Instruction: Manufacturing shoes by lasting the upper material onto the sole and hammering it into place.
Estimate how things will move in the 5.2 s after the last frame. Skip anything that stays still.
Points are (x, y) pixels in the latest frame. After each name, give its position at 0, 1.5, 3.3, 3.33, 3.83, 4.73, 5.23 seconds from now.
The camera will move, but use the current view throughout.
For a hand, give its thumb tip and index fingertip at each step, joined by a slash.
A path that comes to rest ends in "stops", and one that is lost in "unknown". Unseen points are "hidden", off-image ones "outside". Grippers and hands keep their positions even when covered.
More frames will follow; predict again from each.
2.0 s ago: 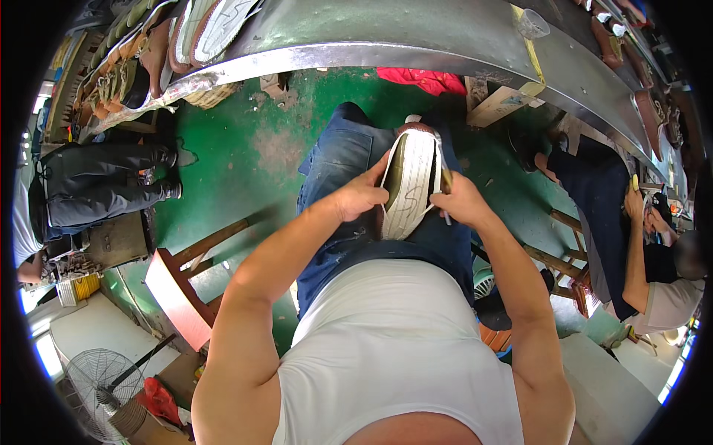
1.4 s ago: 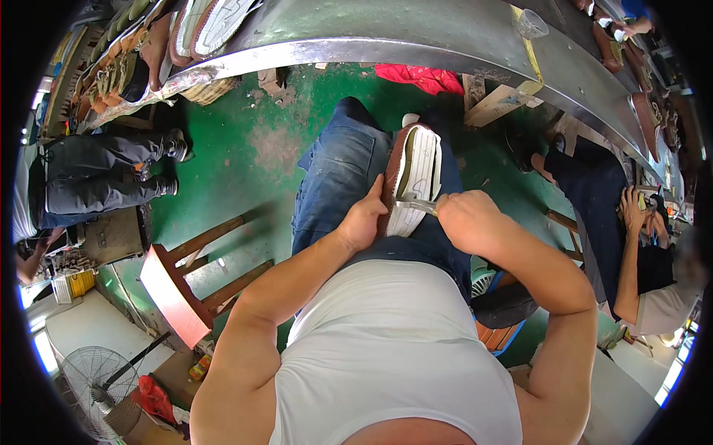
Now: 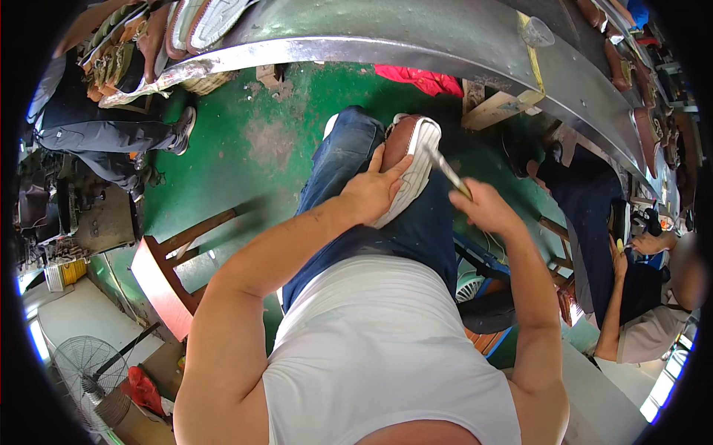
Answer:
brown shoe with tan laces on a last: (405, 167) (405, 190) (408, 190) (407, 190) (404, 190) (395, 186) (401, 190)
metal lasting pliers: (448, 171) (438, 115) (433, 190) (432, 190) (434, 182) (425, 198) (423, 154)
left hand: (398, 182)/(410, 155) (418, 169)/(430, 138) (395, 176)/(390, 181) (394, 176)/(389, 180) (388, 168)/(393, 174) (398, 166)/(395, 164) (407, 172)/(402, 169)
right hand: (454, 196)/(458, 196) (427, 151)/(430, 139) (448, 226)/(446, 224) (449, 225)/(447, 225) (444, 209)/(448, 215) (430, 214)/(422, 222) (429, 174)/(441, 189)

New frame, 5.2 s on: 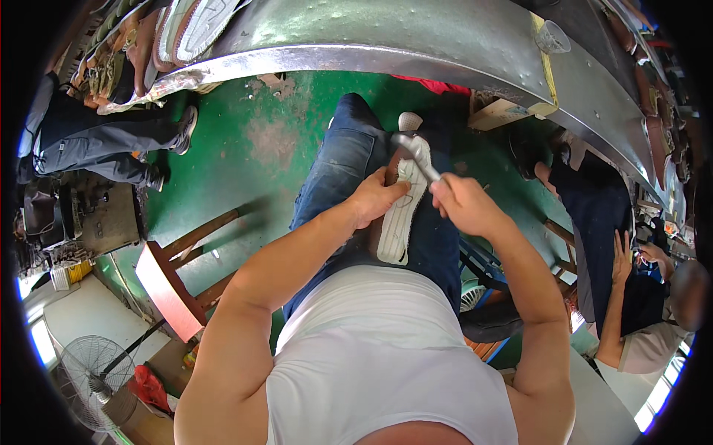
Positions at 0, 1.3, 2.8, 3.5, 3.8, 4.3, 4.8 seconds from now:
brown shoe with tan laces on a last: (401, 200) (401, 197) (400, 101) (408, 88) (401, 137) (398, 188) (409, 178)
metal lasting pliers: (424, 167) (415, 256) (411, 244) (413, 238) stops
left hand: (408, 183)/(403, 177) (404, 215)/(394, 177) (356, 91)/(415, 100) (365, 61)/(429, 71) (377, 152)/(396, 129) (387, 159)/(385, 150) (398, 214)/(388, 165)
right hand: (430, 188)/(442, 201) (437, 270)/(441, 261) (427, 260)/(443, 236) (431, 172)/(458, 111) (451, 145)/(417, 120) (425, 172)/(389, 174) (405, 257)/(427, 186)

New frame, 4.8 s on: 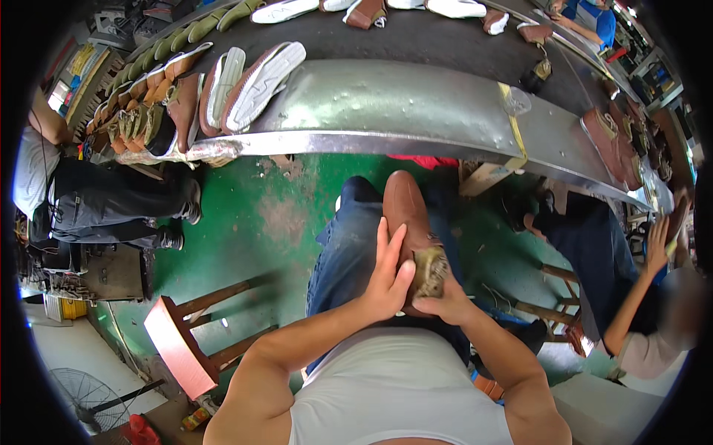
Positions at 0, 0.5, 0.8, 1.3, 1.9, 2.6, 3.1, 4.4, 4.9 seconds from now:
brown shoe with tan laces on a last: (413, 239) (471, 42) (484, 42) stops
metal lasting pliers: (421, 297) (421, 297) (421, 297) (421, 297) (421, 297) (421, 297) (418, 296) (417, 238) (427, 295)
brown shoe with white laces on a last: (365, 12) (365, 12) (365, 12) (385, 4) (410, 24) (407, 263) (396, 240) (387, 248) (394, 221)
brown shoe with loose white edging: (338, 4) (338, 4) (338, 4) outside (348, 12) (325, 95) stops
left hand: (410, 261)/(399, 224) (356, 160)/(356, 141) (340, 59)/(340, 53) (348, 5)/(326, 1) (338, 12)/(323, 21) (394, 278)/(381, 243) (418, 205)/(408, 183) (381, 216)/(379, 196) (384, 226)/(379, 184)
right hand: (419, 295)/(430, 241) (477, 39)/(471, 44) (393, 49)/(398, 39) (357, 25)/(368, 17) (443, 23)/(443, 31) (432, 257)/(433, 236) (443, 316)/(441, 288) (413, 249)/(412, 253) (440, 280)/(430, 271)

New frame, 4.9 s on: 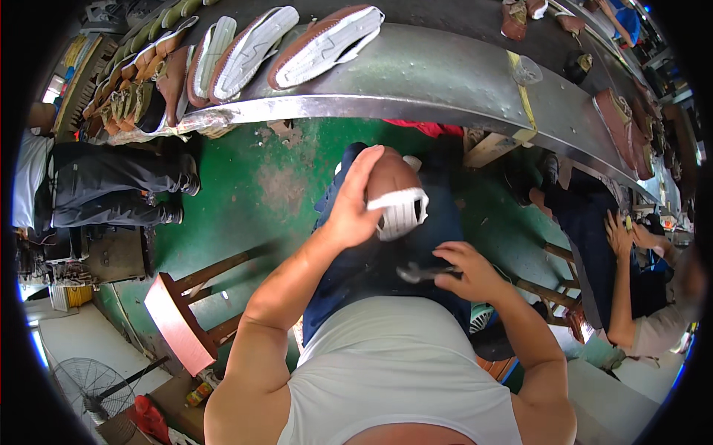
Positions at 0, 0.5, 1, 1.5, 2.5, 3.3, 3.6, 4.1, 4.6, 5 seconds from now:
metal lasting pliers: (429, 273) (427, 274) (425, 275) (422, 277) (431, 280) (418, 253) (425, 235) (438, 202) (432, 237) (469, 248)
brown shoe with white laces on a last: (394, 195) (416, 257) (413, 243) (418, 227) (403, 225) (411, 231) (412, 225) (414, 222) (413, 228) (411, 203)
left hand: (384, 199)/(379, 155) (409, 230)/(423, 222) (406, 197)/(423, 222) (406, 177)/(426, 191) (388, 211)/(390, 214) (386, 229)/(392, 221) (389, 225)/(388, 212) (407, 238)/(411, 208) (396, 261)/(386, 223) (424, 193)/(408, 162)
right hand: (443, 258)/(433, 248) (429, 240)/(410, 248) (434, 245)/(427, 262) (421, 254)/(425, 197) (442, 302)/(446, 277) (439, 270)/(441, 260) (440, 257)/(444, 246) (441, 227)/(449, 227) (436, 253)/(443, 250) (458, 268)/(457, 258)

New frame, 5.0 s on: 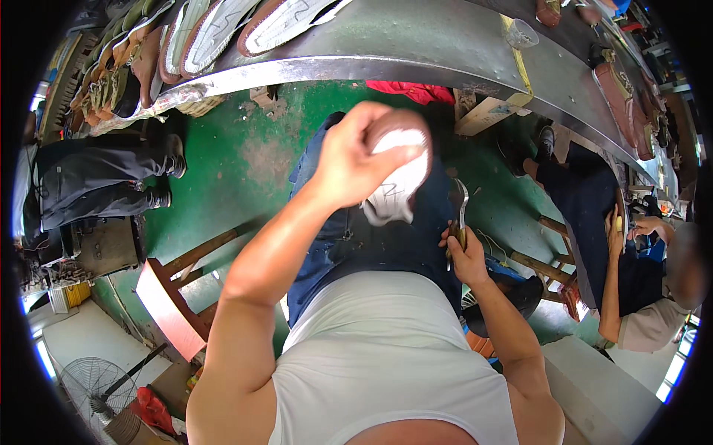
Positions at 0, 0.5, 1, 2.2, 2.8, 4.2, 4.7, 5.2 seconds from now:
metal lasting pliers: (460, 217) (421, 215) (417, 205) (401, 196) (420, 206) (420, 234) (420, 253) (448, 194)
brown shoe with white laces on a last: (396, 167) (400, 196) (402, 194) (389, 186) (391, 195) (400, 200) (401, 200) (392, 194)
left hand: (410, 155)/(391, 123) (382, 197)/(380, 186) (383, 190)/(382, 192) (378, 168)/(383, 160) (393, 171)/(393, 164) (404, 193)/(397, 175) (392, 227)/(375, 186) (381, 211)/(380, 184)
right hand: (449, 238)/(447, 228) (435, 243)/(434, 213) (430, 232)/(432, 224) (402, 215)/(407, 211) (424, 216)/(417, 226) (430, 247)/(436, 239) (443, 263)/(447, 258) (446, 205)/(442, 223)

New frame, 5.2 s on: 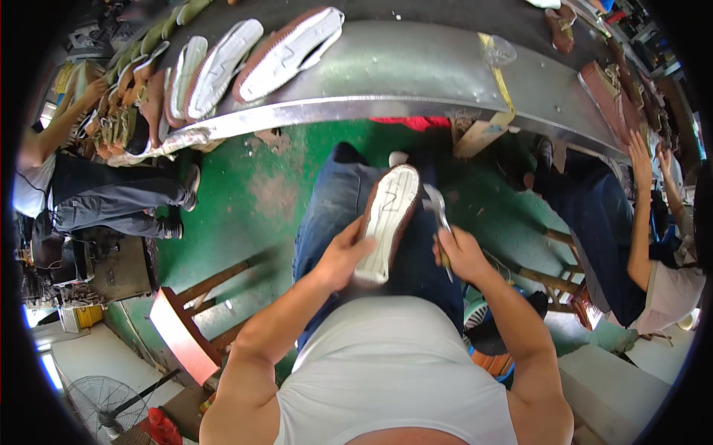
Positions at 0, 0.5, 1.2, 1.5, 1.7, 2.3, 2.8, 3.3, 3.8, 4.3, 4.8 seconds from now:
metal lasting pliers: (441, 220) (421, 273) (421, 273) (421, 273) (421, 273) (421, 273) (421, 273) (421, 273) (421, 273) (421, 273) (426, 276)
brown shoe with white laces on a last: (387, 225) (395, 119) (391, 119) (392, 118) (393, 115) (389, 108) (379, 116) (379, 109) (427, 73) outside outside
brown shoe with loose white edging: (289, 55) (289, 55) (289, 55) (289, 55) (289, 55) (289, 55) (289, 55) (289, 55) (289, 55) (294, 81) (384, 242)
left hand: (376, 242)/(375, 215) (355, 104)/(412, 105) (361, 132)/(415, 120) (366, 134)/(414, 119) (364, 112)/(413, 109) (350, 76)/(404, 85) (380, 150)/(375, 106) (380, 168)/(376, 105) (371, 117)/(342, 71) (278, 115)/(261, 105) (393, 256)/(386, 208)
right hand: (439, 231)/(438, 248) (418, 217)/(442, 161) (402, 194)/(409, 172) (403, 193)/(414, 163) (384, 187)/(393, 122) (399, 113)/(387, 78) (385, 181)/(396, 156) (386, 170)/(402, 130) (469, 82)/(471, 59) (429, 89)/(438, 73) (437, 300)/(443, 271)

